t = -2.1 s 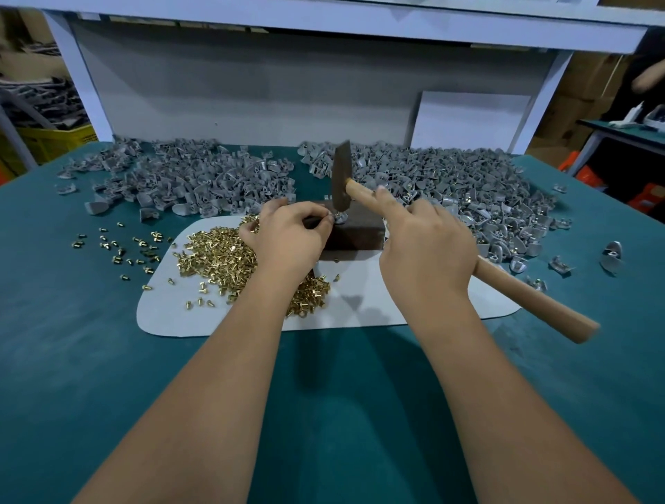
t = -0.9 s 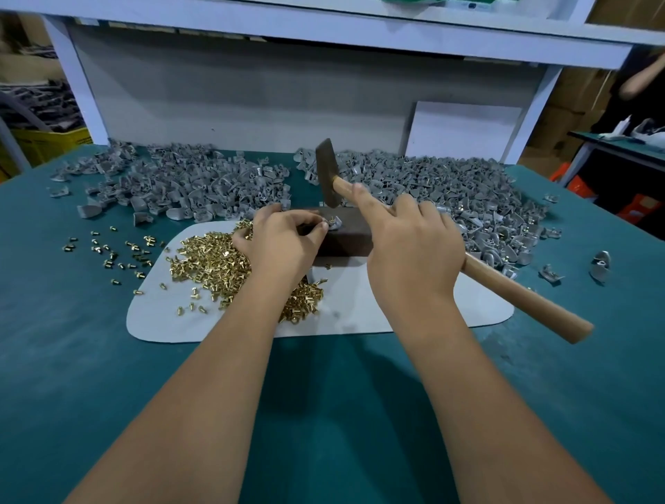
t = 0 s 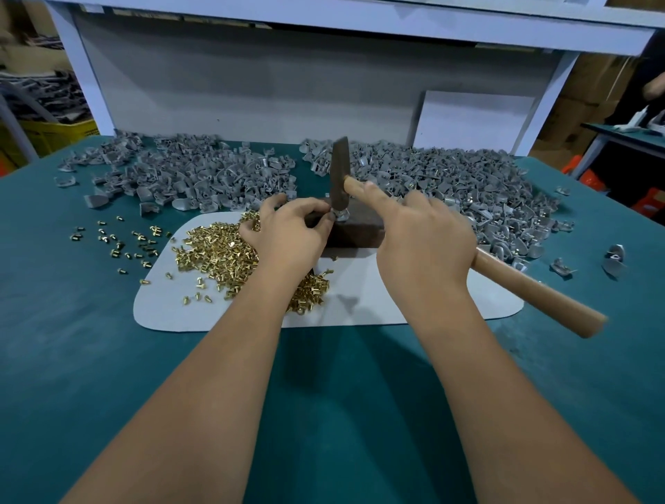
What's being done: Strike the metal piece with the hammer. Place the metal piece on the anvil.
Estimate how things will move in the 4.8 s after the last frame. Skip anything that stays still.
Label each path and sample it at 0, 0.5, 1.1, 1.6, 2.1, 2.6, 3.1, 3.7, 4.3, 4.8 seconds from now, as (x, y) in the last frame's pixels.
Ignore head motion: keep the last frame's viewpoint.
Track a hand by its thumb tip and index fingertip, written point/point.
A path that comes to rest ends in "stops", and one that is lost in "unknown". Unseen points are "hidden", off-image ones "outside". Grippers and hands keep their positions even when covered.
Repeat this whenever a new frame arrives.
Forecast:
wooden-handled hammer: (457, 249) (459, 256) (483, 285) (478, 296) stops
small grey metal piece: (340, 216) (340, 216) (340, 216) (330, 206) (336, 208) (337, 212) stops
right hand: (398, 216)/(373, 166) (403, 220)/(376, 170) (437, 245)/(434, 213) (335, 195)/(341, 210) (343, 200)/(349, 195) (344, 199)/(343, 211) (350, 196)/(339, 202) (351, 200)/(346, 195) (350, 211)/(332, 174) (348, 206)/(349, 172)

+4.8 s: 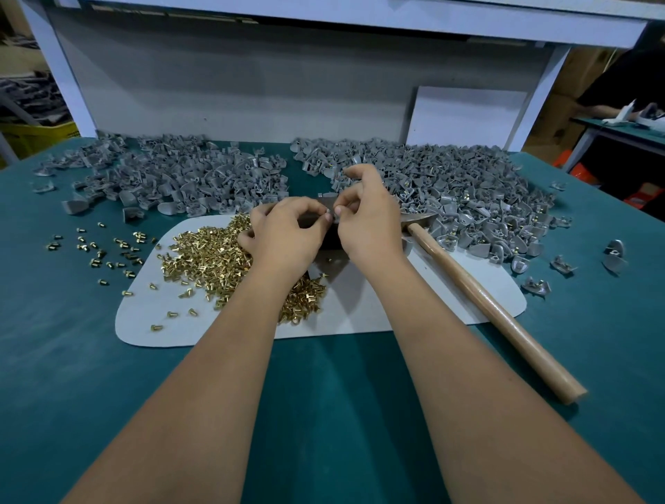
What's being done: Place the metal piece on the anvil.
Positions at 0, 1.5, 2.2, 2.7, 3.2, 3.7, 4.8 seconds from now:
right hand: (342, 206)/(343, 171) (340, 205)/(333, 210) (344, 208)/(336, 214) (360, 194)/(342, 195) (336, 204)/(334, 211) (341, 207)/(338, 214) (338, 206)/(332, 206)

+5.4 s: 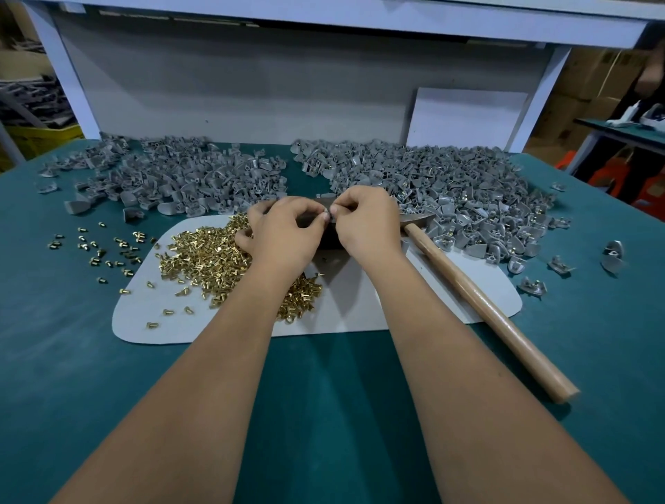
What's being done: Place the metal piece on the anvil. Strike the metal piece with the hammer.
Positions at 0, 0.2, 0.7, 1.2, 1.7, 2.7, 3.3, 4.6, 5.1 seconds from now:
wooden-handled hammer: (474, 297) (474, 297) (474, 291) (487, 260) (457, 248) (449, 257) (448, 251) (453, 247) (461, 231)
right hand: (336, 207)/(329, 211) (336, 207)/(330, 212) (425, 231)/(451, 243) (444, 220)/(456, 204) (403, 227)/(383, 177) (398, 243)/(386, 192) (396, 225)/(391, 171) (389, 216)/(371, 164) (408, 211)/(394, 154)

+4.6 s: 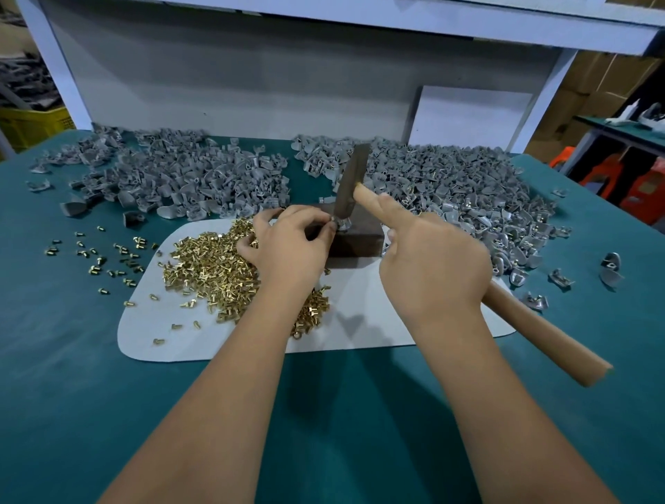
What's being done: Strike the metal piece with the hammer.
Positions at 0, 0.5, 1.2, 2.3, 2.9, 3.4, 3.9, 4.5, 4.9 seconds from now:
wooden-handled hammer: (464, 272) (474, 257) (470, 273) (487, 272) (470, 247) (454, 248) (430, 283) (455, 270) (457, 279)
right hand: (398, 232)/(381, 179) (417, 228)/(406, 171) (416, 226)/(398, 171) (444, 218)/(451, 211) (403, 202)/(382, 148) (383, 218)/(358, 176) (390, 248)/(369, 185) (400, 223)/(384, 167) (393, 238)/(372, 182)

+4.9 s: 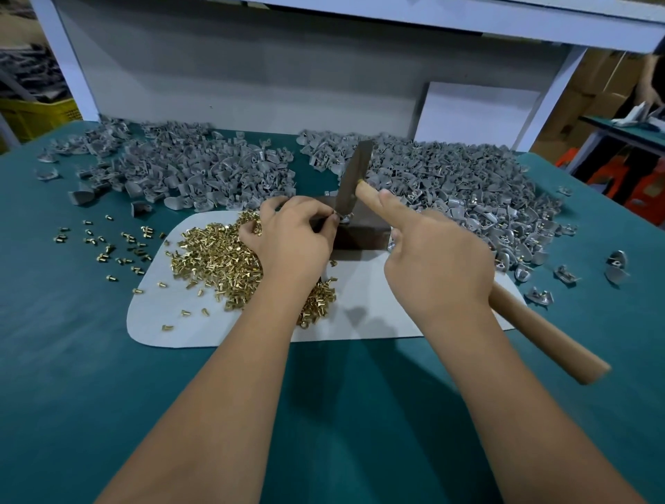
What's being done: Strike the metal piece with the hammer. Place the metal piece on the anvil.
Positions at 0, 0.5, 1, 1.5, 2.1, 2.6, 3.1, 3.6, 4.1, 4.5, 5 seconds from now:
wooden-handled hammer: (465, 270) (472, 245) (468, 264) (474, 237) (485, 291) stops
right hand: (401, 230)/(381, 173) (412, 209)/(393, 149) (400, 226)/(373, 167) (421, 189)/(403, 136) (443, 251)/(439, 245) (337, 201)/(335, 211) (346, 201)/(343, 214) (361, 193)/(345, 200) (362, 194)/(346, 196) (369, 187)/(348, 192) (341, 211)/(337, 199)

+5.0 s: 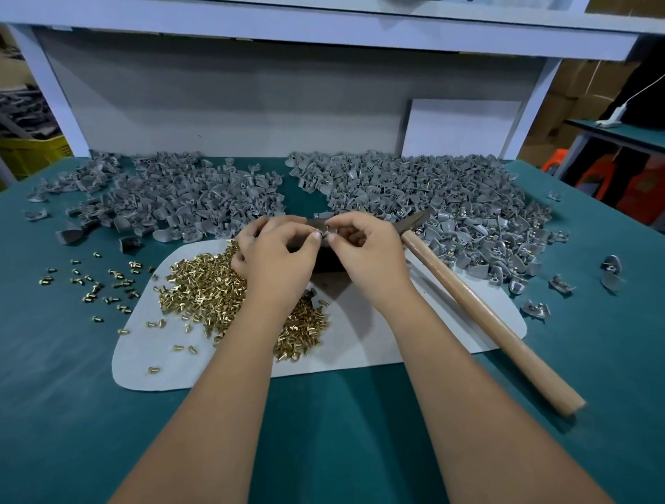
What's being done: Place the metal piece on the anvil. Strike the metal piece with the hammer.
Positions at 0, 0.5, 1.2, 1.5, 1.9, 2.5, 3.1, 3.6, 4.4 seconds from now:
wooden-handled hammer: (474, 307) (475, 303) (451, 273) (436, 273) (441, 299) (491, 321) (477, 320) stops
small grey metal piece: (325, 236) (331, 238) (333, 239) (333, 238) (331, 239) (331, 239) (338, 241) hidden hidden
left hand: (316, 228)/(320, 239) (324, 234)/(320, 236) (326, 233)/(324, 246) (327, 234)/(322, 243) (324, 235)/(324, 242) (324, 235)/(328, 245) (335, 238)/(341, 239) (303, 224)/(310, 226) (231, 231)/(253, 200)
right hand: (329, 235)/(324, 223) (434, 267)/(453, 268) (396, 239)/(376, 182) (389, 258)/(375, 194) (395, 261)/(379, 200) (451, 276)/(451, 279) (340, 239)/(337, 226) (381, 214)/(414, 187) (254, 301)/(257, 297)

